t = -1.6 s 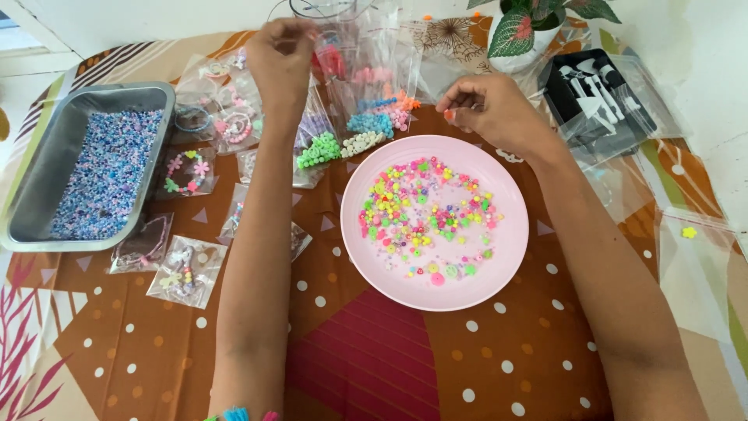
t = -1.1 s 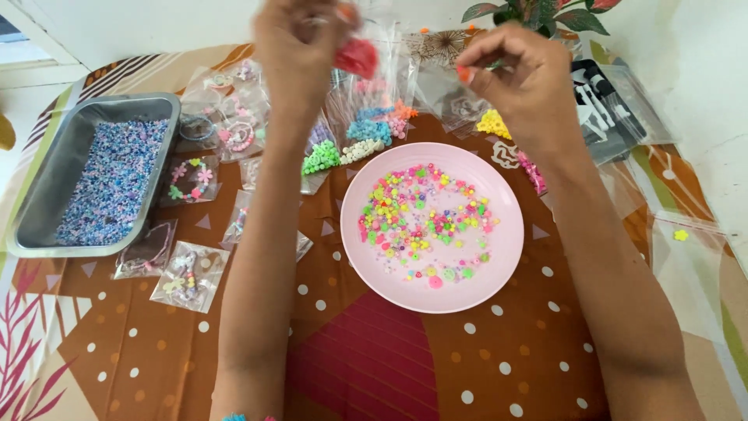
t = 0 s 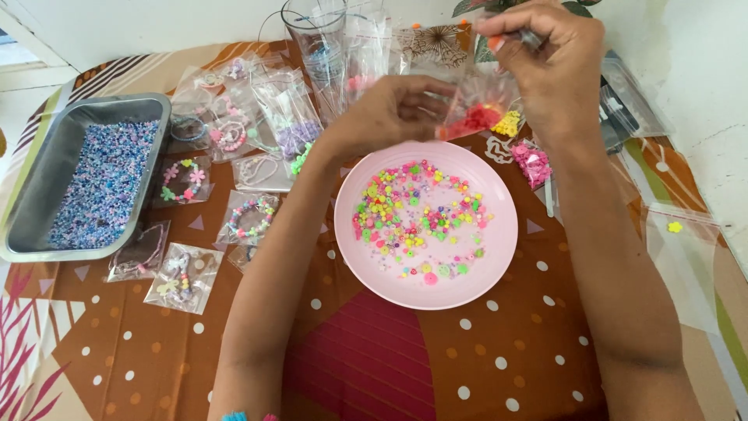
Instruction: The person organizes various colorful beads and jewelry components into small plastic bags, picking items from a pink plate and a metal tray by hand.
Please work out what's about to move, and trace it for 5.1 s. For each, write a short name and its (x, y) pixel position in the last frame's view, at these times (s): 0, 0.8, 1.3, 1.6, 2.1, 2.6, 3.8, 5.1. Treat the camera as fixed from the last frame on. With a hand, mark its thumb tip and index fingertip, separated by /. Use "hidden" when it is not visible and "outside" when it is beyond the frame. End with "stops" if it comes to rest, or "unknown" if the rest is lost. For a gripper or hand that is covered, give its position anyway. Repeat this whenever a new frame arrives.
clear bag of red beads: (475, 108) (393, 63) (392, 62) (394, 61) (394, 65) (396, 67) (401, 88) (399, 101)
left hand: (433, 136)/(459, 97) (397, 73)/(401, 54) (389, 66)/(393, 57) (393, 66)/(397, 57) (394, 71)/(398, 59) (395, 74)/(397, 57) (403, 98)/(408, 84) (398, 111)/(404, 97)
right hand: (488, 34)/(479, 26) (408, 213)/(399, 221) (434, 212)/(425, 216) (436, 216)/(420, 222) (414, 208)/(421, 214) (432, 247)/(430, 257) (409, 182)/(414, 191) (429, 117)/(425, 124)

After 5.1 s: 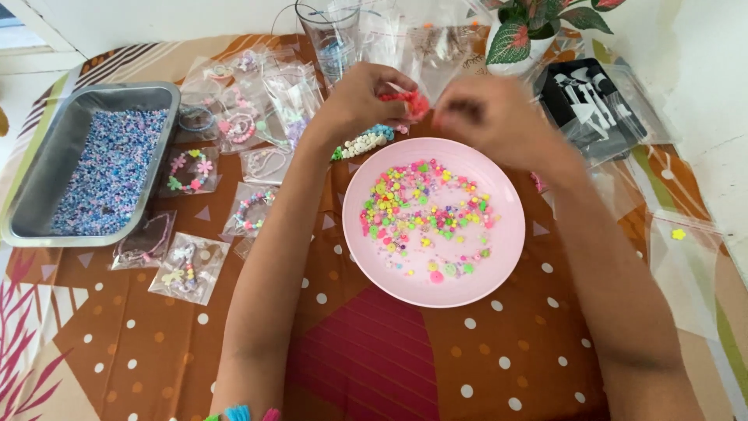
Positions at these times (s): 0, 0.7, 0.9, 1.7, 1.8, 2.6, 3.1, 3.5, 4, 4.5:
clear bag of red beads: (411, 99) (438, 119) (442, 123) (424, 99) (423, 100) (427, 106) stops
left hand: (410, 110)/(416, 96) (420, 139)/(437, 118) (425, 134)/(437, 120) (423, 108)/(428, 90) (423, 109)/(428, 91) (424, 115)/(430, 99) (424, 115)/(429, 99) (431, 123)/(438, 110) (437, 127)/(443, 109) (425, 107)/(431, 93)
right hand: (442, 116)/(438, 123) (486, 65)/(483, 45) (492, 57)/(486, 24) (390, 196)/(384, 199) (391, 200)/(389, 201) (391, 199)/(391, 201) (402, 188)/(402, 188) (476, 66)/(468, 67) (476, 76)/(466, 73) (507, 53)/(487, 65)

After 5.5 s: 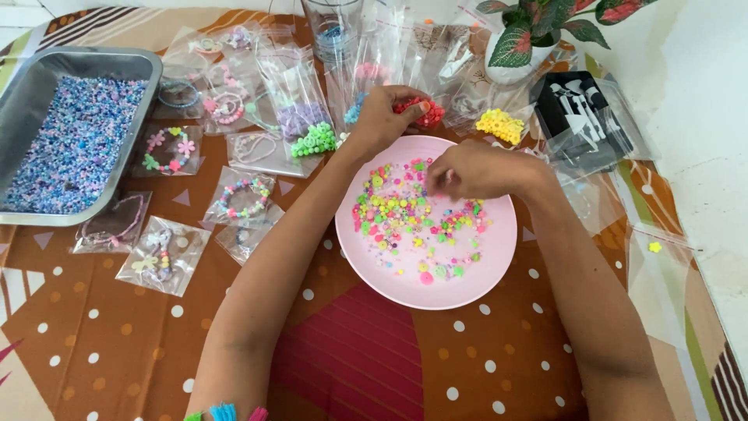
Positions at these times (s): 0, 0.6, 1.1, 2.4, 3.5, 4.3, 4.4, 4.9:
clear bag of red beads: (425, 104) (426, 105) (425, 105) (426, 100) (452, 112) (446, 105) stops
clear bag of purple beads: (298, 111) (298, 111) (298, 111) (298, 111) (298, 111) (304, 103) (308, 83) (304, 55)
clear bag of green beads: (313, 139) (313, 139) (313, 139) (313, 139) (313, 139) (314, 136) (313, 125) (302, 91)
left hand: (426, 105)/(431, 97) (426, 105)/(431, 99) (427, 105)/(431, 99) (424, 102)/(428, 96) (311, 37)/(315, 20) (290, 62)/(262, 37) (297, 52)/(276, 25) (297, 15)/(293, 1)
right hand: (449, 199)/(430, 203) (447, 211)/(439, 227) (427, 219)/(422, 242) (468, 186)/(452, 191) (471, 108)/(470, 100) (467, 109)/(473, 82) stops

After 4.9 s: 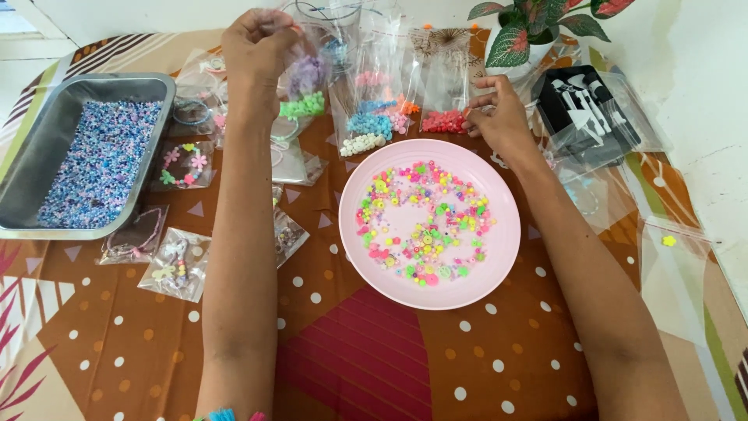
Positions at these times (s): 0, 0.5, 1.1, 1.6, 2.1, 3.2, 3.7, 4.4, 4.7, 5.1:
clear bag of red beads: (445, 111) (446, 115) (418, 124) stops
clear bag of purple beads: (304, 70) (313, 93) (327, 96) (311, 31) (359, 42) (442, 85) (403, 76) (406, 90) stops
clear bag of green beads: (303, 104) (322, 126) stops
left hand: (297, 33)/(292, 21) (310, 69)/(303, 37) (302, 29)/(321, 52) (280, 1)/(288, 4) outside (452, 114)/(448, 88) (419, 101)/(407, 86) (419, 114)/(414, 91) (416, 113)/(413, 85) (417, 111)/(414, 85)
right hand: (469, 111)/(475, 87) (466, 120)/(472, 99) (439, 121)/(436, 93) (465, 104)/(461, 78) (452, 83)/(469, 30) (472, 67)/(474, 67) (441, 190)/(436, 194) (436, 177)/(427, 186) (441, 190)/(432, 199) (384, 182)/(373, 186)

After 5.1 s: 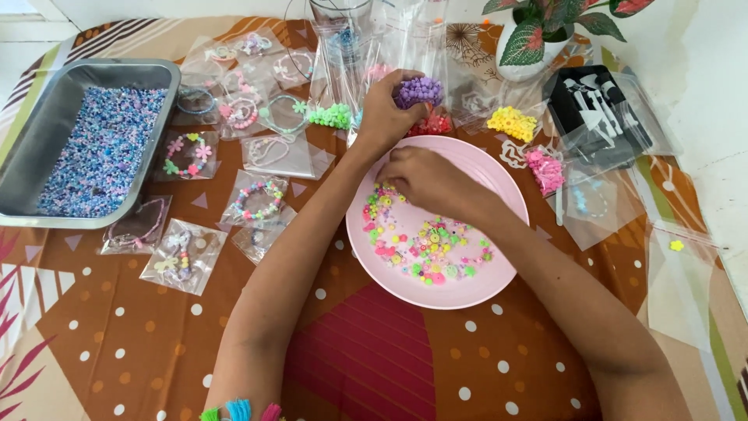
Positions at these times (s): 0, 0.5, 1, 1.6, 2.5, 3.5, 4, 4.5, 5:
clear bag of purple beads: (417, 85) (419, 86) (419, 88) (420, 88) (466, 129) (457, 110) (442, 106) (437, 101) (436, 103)
left hand: (426, 107)/(423, 80) (425, 109)/(424, 81) (426, 111)/(424, 80) (429, 110)/(426, 82) (458, 155)/(479, 127) (458, 118)/(457, 111) (448, 110)/(447, 95) stops
right hand: (391, 179)/(379, 183) (394, 173)/(392, 178) (412, 166)/(402, 174) (394, 175)/(392, 180) (552, 84)/(531, 92) (551, 38)/(566, 15) (420, 226)/(418, 221) (440, 224)/(428, 225) (441, 246)/(424, 245)

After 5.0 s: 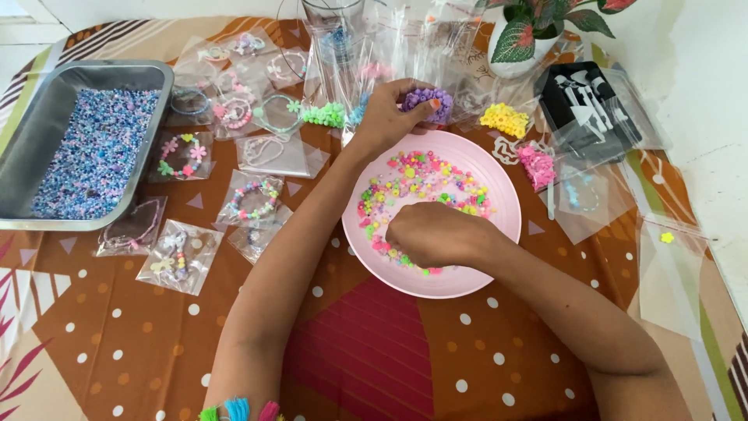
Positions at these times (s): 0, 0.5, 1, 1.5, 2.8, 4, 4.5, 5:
clear bag of purple beads: (429, 99) (436, 102) (443, 112) (429, 99) (429, 96) (450, 108) (444, 105) (432, 99)
left hand: (440, 103)/(437, 94) (445, 119)/(447, 98) (452, 131)/(453, 107) (439, 108)/(439, 90) (441, 105)/(438, 85) (454, 126)/(456, 104) (447, 115)/(449, 102) (441, 103)/(435, 92)
right hand: (436, 241)/(419, 241) (504, 65)/(503, 71) (485, 96)/(475, 87) (515, 45)/(485, 74) (446, 156)/(437, 158) (498, 92)/(496, 87) (548, 61)/(531, 60) (457, 183)/(436, 175)

